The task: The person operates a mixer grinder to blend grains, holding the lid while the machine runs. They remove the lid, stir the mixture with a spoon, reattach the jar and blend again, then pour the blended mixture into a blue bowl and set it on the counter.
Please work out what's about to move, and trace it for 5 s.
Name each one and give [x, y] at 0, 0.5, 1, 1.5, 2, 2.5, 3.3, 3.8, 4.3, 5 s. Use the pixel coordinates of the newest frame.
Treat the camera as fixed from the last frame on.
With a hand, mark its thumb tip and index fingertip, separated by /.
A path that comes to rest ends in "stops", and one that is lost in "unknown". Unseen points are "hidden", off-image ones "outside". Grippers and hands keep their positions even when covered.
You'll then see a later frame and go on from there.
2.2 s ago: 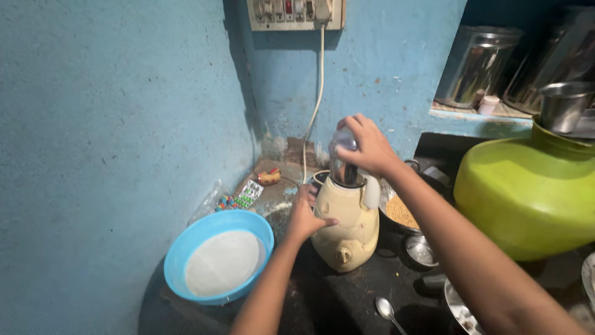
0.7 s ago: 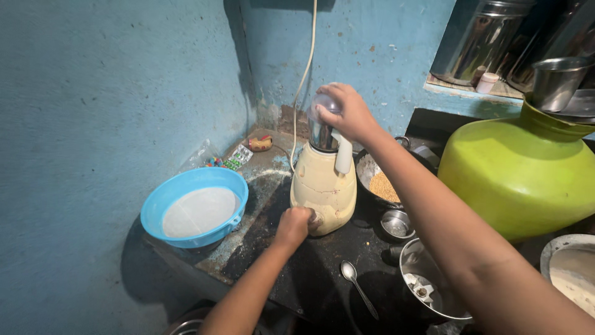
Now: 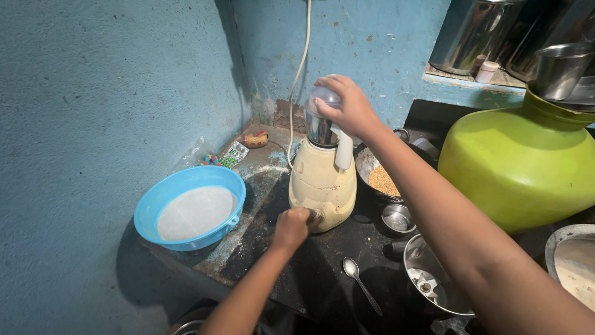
left hand: [318, 219]/[310, 220] [319, 220]/[310, 220] [317, 219]/[310, 220] [317, 217]/[308, 220] [310, 217]/[310, 217] [309, 214]/[311, 216] [302, 217]/[310, 216] [314, 221]/[312, 216] stops

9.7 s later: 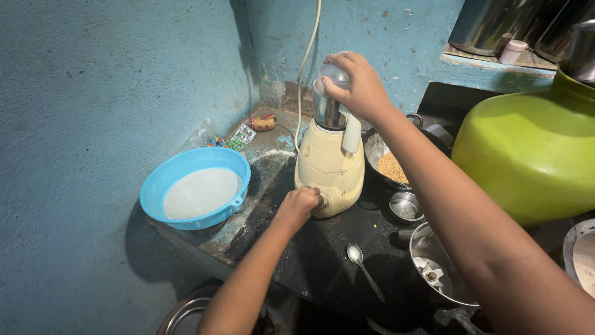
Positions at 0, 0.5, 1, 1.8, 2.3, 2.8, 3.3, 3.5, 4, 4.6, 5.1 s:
left hand: [312, 204]/[319, 202] [320, 205]/[316, 204] [320, 206]/[318, 202] [322, 206]/[317, 206] [326, 204]/[319, 202] [327, 206]/[318, 205] [327, 204]/[318, 203] [327, 204]/[319, 203] [329, 204]/[319, 204] [324, 201]/[316, 204] [301, 183]/[303, 189]

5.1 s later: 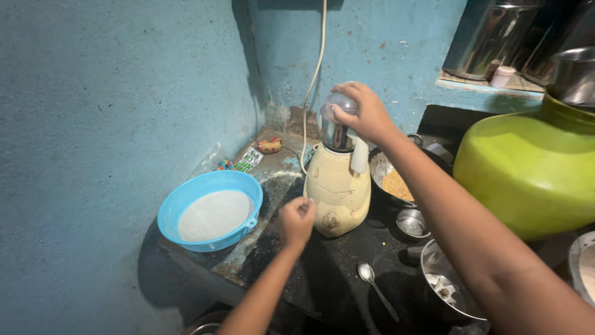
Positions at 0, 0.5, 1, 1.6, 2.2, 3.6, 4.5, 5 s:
clear plastic dome lid: [341, 107] [343, 102] [346, 98] [343, 98] [344, 102] [343, 93] [342, 89] [339, 82]
left hand: [311, 201]/[313, 207] [315, 130]/[317, 132] [311, 95]/[316, 86] [316, 96]/[326, 87] [310, 98]/[323, 88] [323, 108]/[335, 68] [322, 89]/[336, 56] [318, 91]/[322, 54]
right hand: [335, 110]/[335, 91] [334, 109]/[334, 89] [340, 98]/[340, 84] [332, 105]/[334, 86] [336, 100]/[338, 80] [342, 88]/[343, 76] [345, 97]/[354, 56] [363, 105]/[372, 93]

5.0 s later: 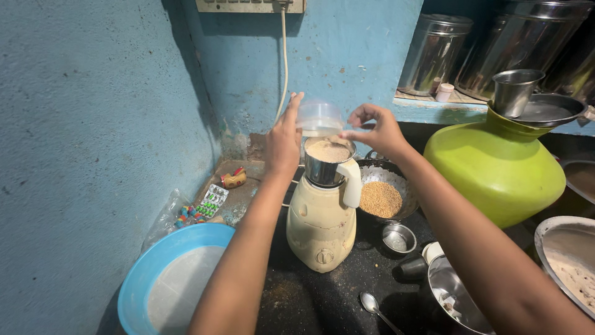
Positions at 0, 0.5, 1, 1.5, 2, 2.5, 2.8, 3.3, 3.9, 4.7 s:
small steel spoon: [379, 314] [379, 314] [379, 314] [379, 314] [379, 314] [379, 314] [379, 314] [379, 314] [379, 314] [360, 301]
left hand: [297, 128]/[298, 92] [293, 124]/[287, 96] [294, 123]/[286, 96] [295, 125]/[286, 97] [293, 124]/[283, 98] [292, 125]/[284, 100] [292, 125]/[284, 100] [297, 126]/[288, 101] stops
right hand: [342, 136]/[348, 122] [346, 162]/[345, 146] [343, 166]/[354, 162] [355, 162]/[350, 163] [334, 140]/[324, 135] [341, 171]/[338, 158] [352, 158]/[356, 134] [343, 164]/[346, 135] [369, 156]/[372, 158] [372, 310]/[368, 293]

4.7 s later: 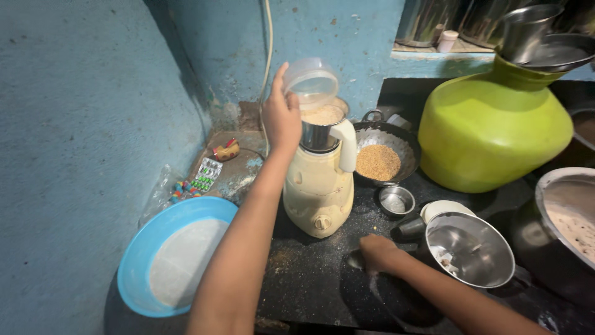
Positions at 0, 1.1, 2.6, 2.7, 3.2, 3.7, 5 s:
clear plastic dome lid: [311, 84] [289, 72] [305, 74] [307, 73] [326, 105] [326, 101] [329, 107]
small steel spoon: [361, 263] [323, 107] [352, 95] [354, 100] [387, 75] [352, 63] [378, 241]
left hand: [292, 95]/[283, 61] [270, 82]/[260, 60] [287, 84]/[278, 54] [290, 88]/[281, 56] [302, 111]/[319, 78] [303, 109]/[311, 89] [324, 82]/[319, 73]
right hand: [373, 271]/[369, 255] [338, 117]/[330, 117] [357, 96]/[354, 102] [364, 104]/[361, 110] [388, 95]/[383, 99] [328, 107]/[335, 84] [373, 224]/[371, 232]

